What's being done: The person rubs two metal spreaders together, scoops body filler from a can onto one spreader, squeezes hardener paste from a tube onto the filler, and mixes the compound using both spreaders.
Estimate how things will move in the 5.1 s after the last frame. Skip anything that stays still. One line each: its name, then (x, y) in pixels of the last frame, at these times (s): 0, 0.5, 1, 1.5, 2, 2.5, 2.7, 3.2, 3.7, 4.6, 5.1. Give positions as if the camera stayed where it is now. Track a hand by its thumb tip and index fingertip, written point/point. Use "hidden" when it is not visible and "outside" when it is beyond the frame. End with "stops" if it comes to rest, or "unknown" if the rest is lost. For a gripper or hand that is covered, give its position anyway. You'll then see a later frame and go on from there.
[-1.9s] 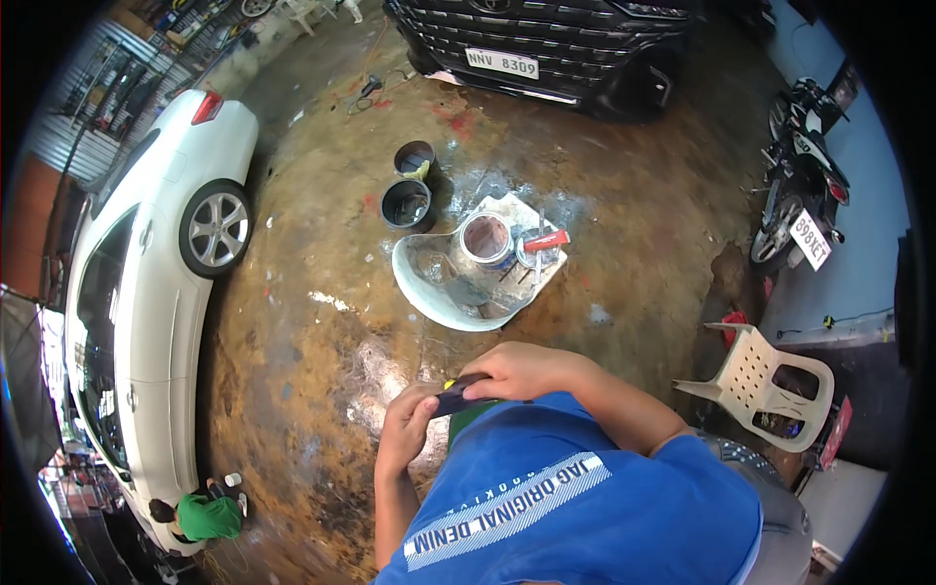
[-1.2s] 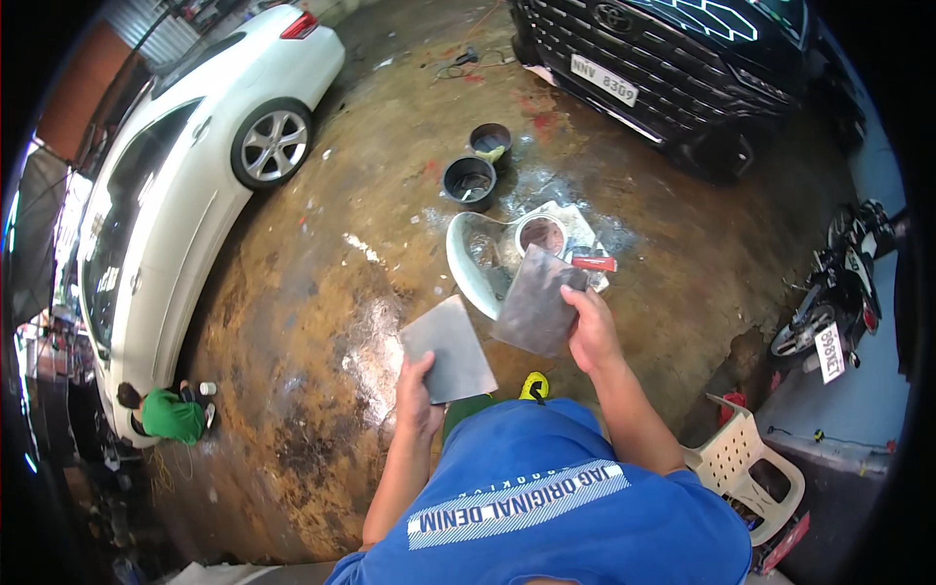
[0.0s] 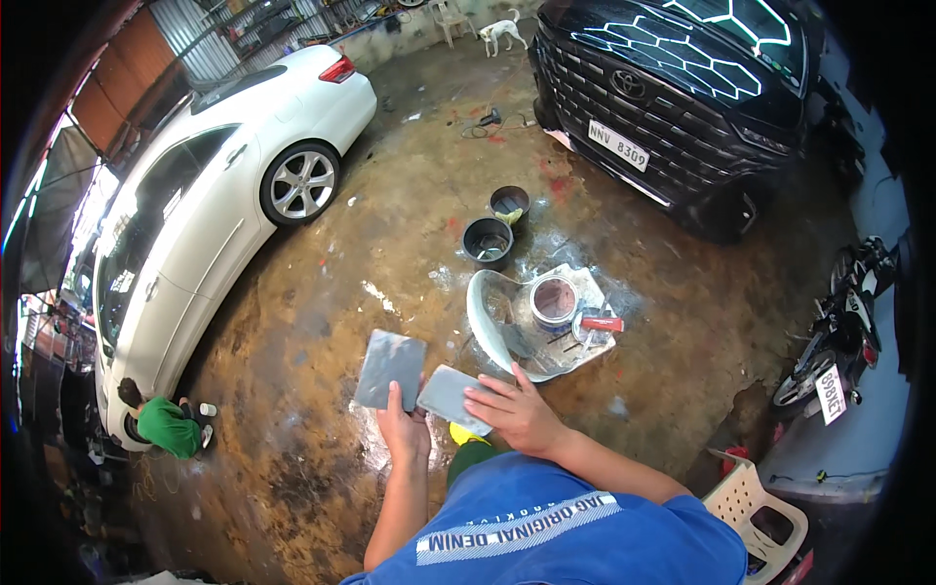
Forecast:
dark metal spreader: (390, 370) (395, 377) (415, 391) (486, 415) (482, 421) (428, 381) (440, 369) (484, 356) (490, 361) (485, 364) (483, 365)
light metal spreader: (456, 399) (517, 349) (533, 355) (493, 349) (472, 372) (607, 298) (597, 345) (588, 326) (556, 316) (552, 331) (550, 330)
left hand: (393, 380)/(396, 368) (393, 400)/(380, 388) (387, 389)/(395, 375) (471, 405)/(476, 390) (470, 413)/(478, 414) (410, 371)/(425, 370) (423, 357)/(437, 358) (480, 346)/(482, 347) (486, 355)/(489, 357) (480, 359)/(484, 360) (478, 360)/(482, 362)
right hand: (492, 419)/(469, 404) (541, 356)/(545, 324) (557, 345)/(551, 331) (532, 362)/(517, 349) (516, 368)/(501, 368) (618, 311)/(618, 291) (613, 342)/(609, 337) (596, 324)/(598, 318) (562, 310)/(563, 312) (557, 319)/(554, 317) (557, 322)/(557, 316)

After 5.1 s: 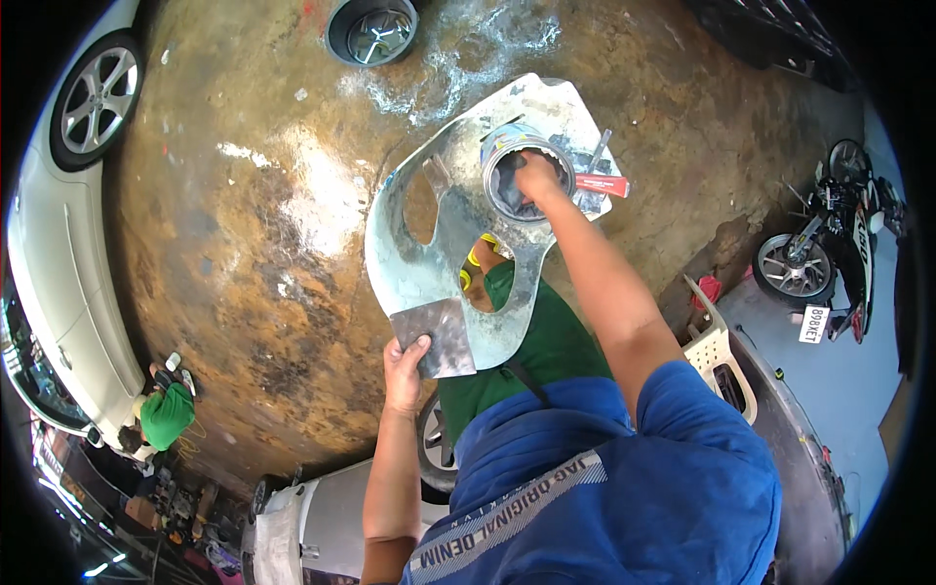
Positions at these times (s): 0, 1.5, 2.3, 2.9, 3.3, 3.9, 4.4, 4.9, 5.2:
dark metal spreader: (434, 338) (535, 205) (352, 535) (376, 526) (359, 530) (347, 527) (345, 523) (342, 498) (385, 491)
light metal spreader: (512, 180) (596, 278) (408, 537) (408, 497) (374, 550) (405, 526) (405, 569) (416, 447) (392, 435)
left hand: (424, 335)/(431, 328) (488, 199)/(511, 184) (322, 544)/(327, 518) (355, 528)/(365, 519) (344, 542)/(349, 516) (342, 537)/(332, 516) (336, 532)/(330, 511) (326, 507)/(326, 485) (360, 503)/(358, 471)
right hand: (524, 171)/(520, 151) (630, 304)/(624, 255) (429, 522)/(396, 553) (442, 492)/(407, 509) (409, 548)/(374, 553) (430, 528)/(407, 532) (427, 554)/outside (436, 456)/(410, 439) (416, 447)/(389, 412)

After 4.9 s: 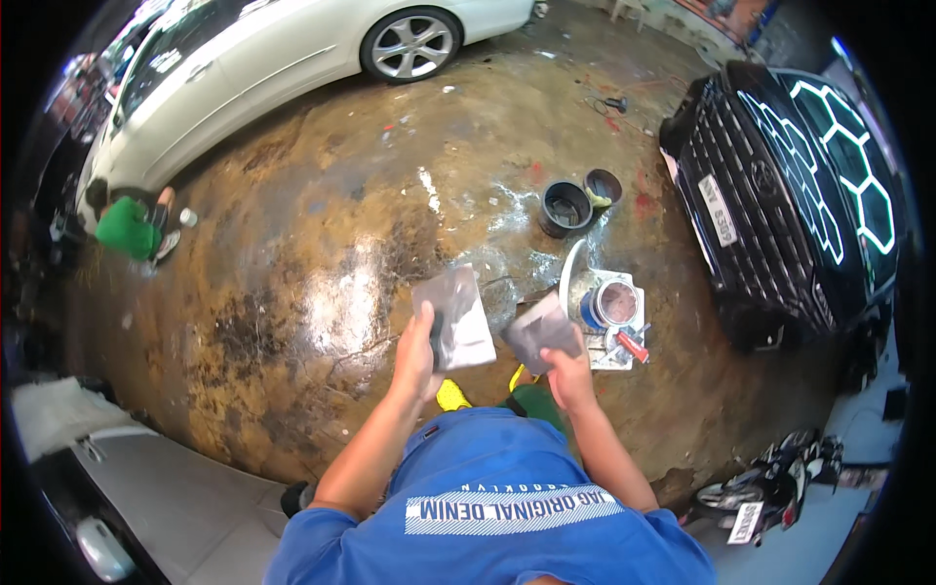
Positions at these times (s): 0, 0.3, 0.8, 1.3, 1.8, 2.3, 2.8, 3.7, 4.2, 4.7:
dark metal spreader: (455, 317) (491, 345) (545, 331) (581, 285) (580, 291) (552, 300) (468, 310) (423, 339) (441, 340) (490, 360)
light metal spreader: (541, 332) (556, 297) (579, 287) (594, 252) (583, 263) (566, 264) (488, 249) (436, 272) (461, 277) (494, 296)
red hardener tube: (632, 347) (632, 347) (632, 347) (632, 347) (619, 357) (667, 355) (649, 319) (564, 339) (578, 365) (567, 378)
left hand: (435, 307)/(450, 300) (476, 327)/(482, 317) (544, 311)/(541, 308) (584, 264)/(571, 265) (586, 269)/(564, 273) (552, 281)/(539, 282) (453, 296)/(456, 285) (402, 328)/(408, 315) (422, 329)/(427, 314) (474, 348)/(484, 342)
right hand: (547, 349)/(550, 319) (575, 305)/(570, 282) (615, 320)/(591, 306) (618, 366)/(613, 368) (605, 351)/(599, 359) (652, 360)/(648, 362) (655, 329)/(629, 312) (562, 331)/(555, 324) (572, 342)/(552, 338) (571, 343)/(557, 349)

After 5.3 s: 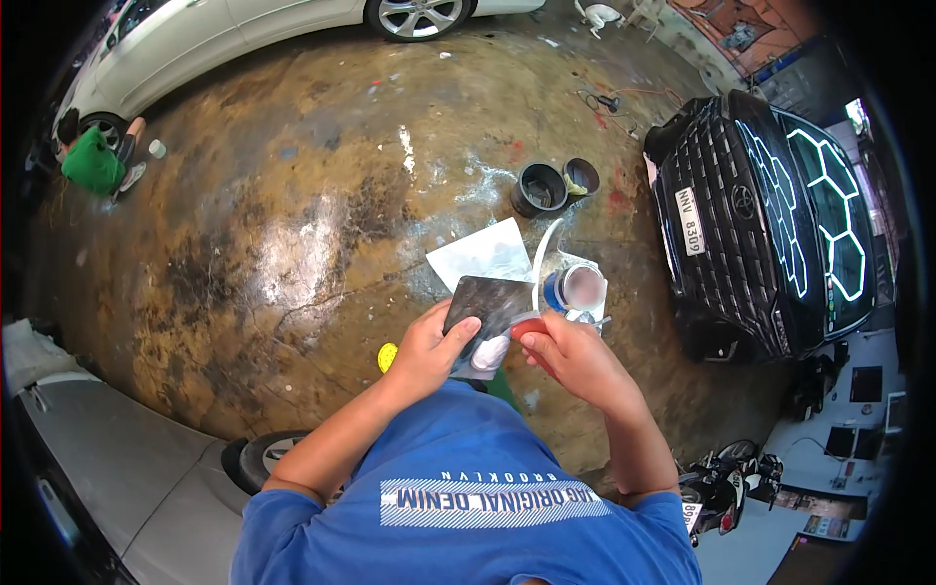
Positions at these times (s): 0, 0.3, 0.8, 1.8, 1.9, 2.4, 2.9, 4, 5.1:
dark metal spreader: (484, 323) (486, 327) (488, 330) (498, 319) (520, 311) (562, 314) (543, 298) (537, 280) (428, 314)
light metal spreader: (481, 256) (485, 258) (486, 262) (544, 276) (547, 258) (582, 260) (570, 251) (541, 245) (552, 284)
red hardener tube: (528, 328) (524, 331) (520, 339) (689, 348) (661, 351) (593, 323) (675, 326) (587, 327) (587, 327)
left hand: (474, 316)/(483, 306) (477, 319)/(487, 309) (479, 323)/(488, 314) (501, 299)/(504, 300) (519, 293)/(519, 291) (558, 310)/(557, 304) (545, 286)/(542, 286) (538, 260)/(519, 260) (411, 306)/(421, 293)
right hand: (528, 332)/(530, 334) (527, 331)/(534, 337) (525, 337)/(537, 344) (693, 322)/(682, 311) (663, 330)/(655, 323) (597, 326)/(603, 332) (679, 320)/(671, 314) (549, 360)/(548, 365) (557, 299)/(550, 272)

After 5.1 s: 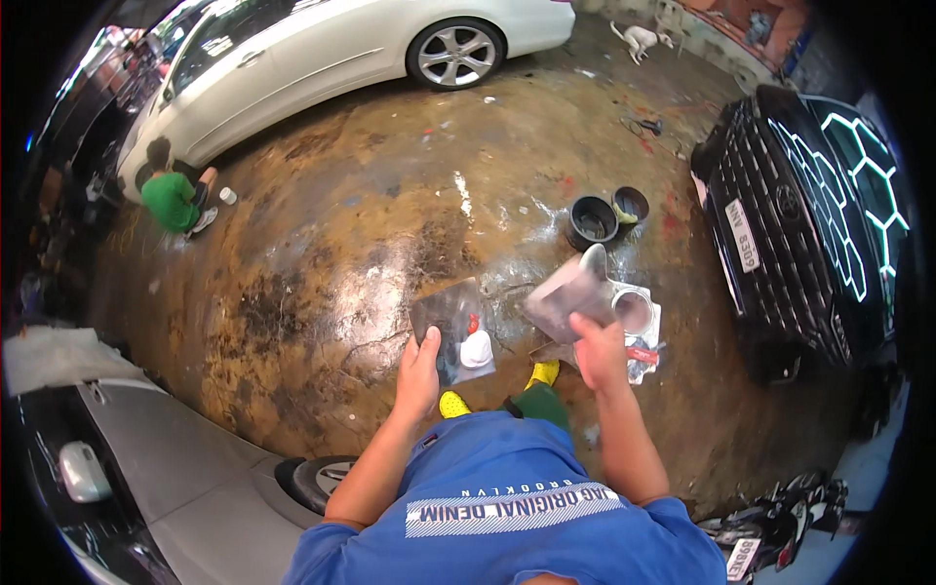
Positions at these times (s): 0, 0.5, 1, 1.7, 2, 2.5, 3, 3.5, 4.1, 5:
dark metal spreader: (453, 332) (445, 307) (434, 300) (439, 333) (456, 331) (427, 311) (422, 328) (416, 314) (425, 324) (393, 297)
light metal spreader: (567, 300) (484, 341) (506, 350) (515, 323) (503, 323) (474, 367) (513, 318) (465, 363) (520, 311) (462, 367)
left hand: (436, 324)/(449, 315) (436, 313)/(441, 302) (421, 294)/(429, 284) (423, 320)/(432, 308) (448, 328)/(456, 313) (413, 310)/(414, 294) (411, 318)/(413, 300) (408, 311)/(412, 295) (404, 317)/(406, 300) (383, 298)/(381, 278)
right hand: (574, 314)/(565, 289) (499, 368)/(471, 355) (513, 382)/(489, 366) (522, 362)/(490, 352) (512, 364)/(487, 351) (488, 393)/(460, 377) (518, 356)/(485, 344) (475, 388)/(453, 378) (525, 337)/(492, 320) (474, 395)/(447, 383)

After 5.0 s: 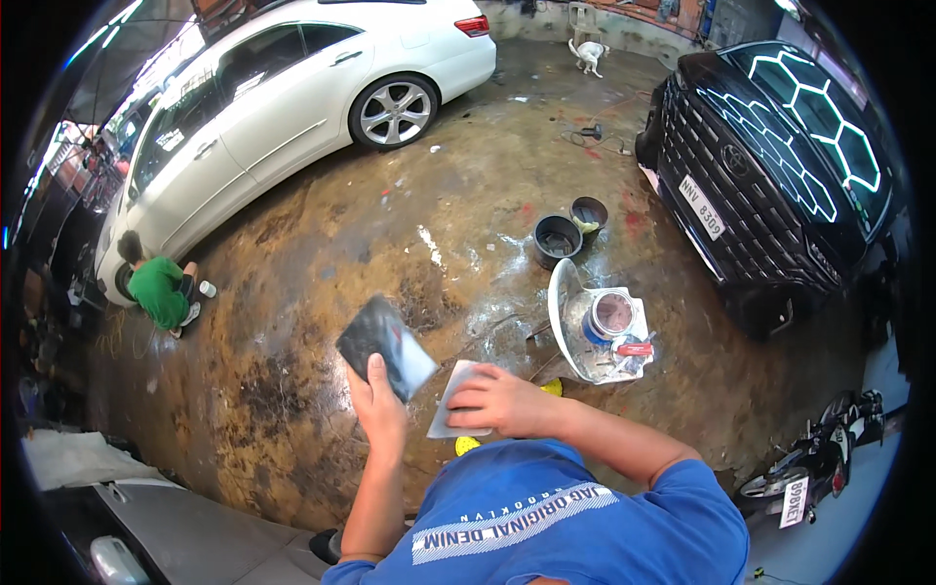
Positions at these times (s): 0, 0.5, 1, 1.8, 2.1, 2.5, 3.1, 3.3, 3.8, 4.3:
dark metal spreader: (386, 350) (429, 377) (561, 378) (644, 369) (642, 390) (657, 385) (654, 370) (648, 381) (643, 392) (650, 380)
light metal spreader: (462, 399) (502, 382) (634, 373) (708, 387) (686, 402) (692, 359) (700, 396) (695, 408) (698, 386) (676, 421)
left hand: (377, 352)/(371, 335) (411, 370)/(417, 357) (548, 366)/(559, 361) (639, 364)/(630, 350) (640, 384)/(632, 369) (657, 380)/(645, 373) (657, 368)/(643, 354) (650, 380)/(638, 364) (644, 387)/(630, 369) (652, 378)/(639, 364)
right hand: (480, 422)/(453, 416) (519, 402)/(486, 387) (636, 388)/(634, 364) (703, 405)/(711, 377) (679, 419)/(687, 397) (700, 379)/(688, 371) (697, 421)/(698, 408) (688, 430)/(696, 414) (701, 413)/(691, 409) (683, 440)/(674, 436)

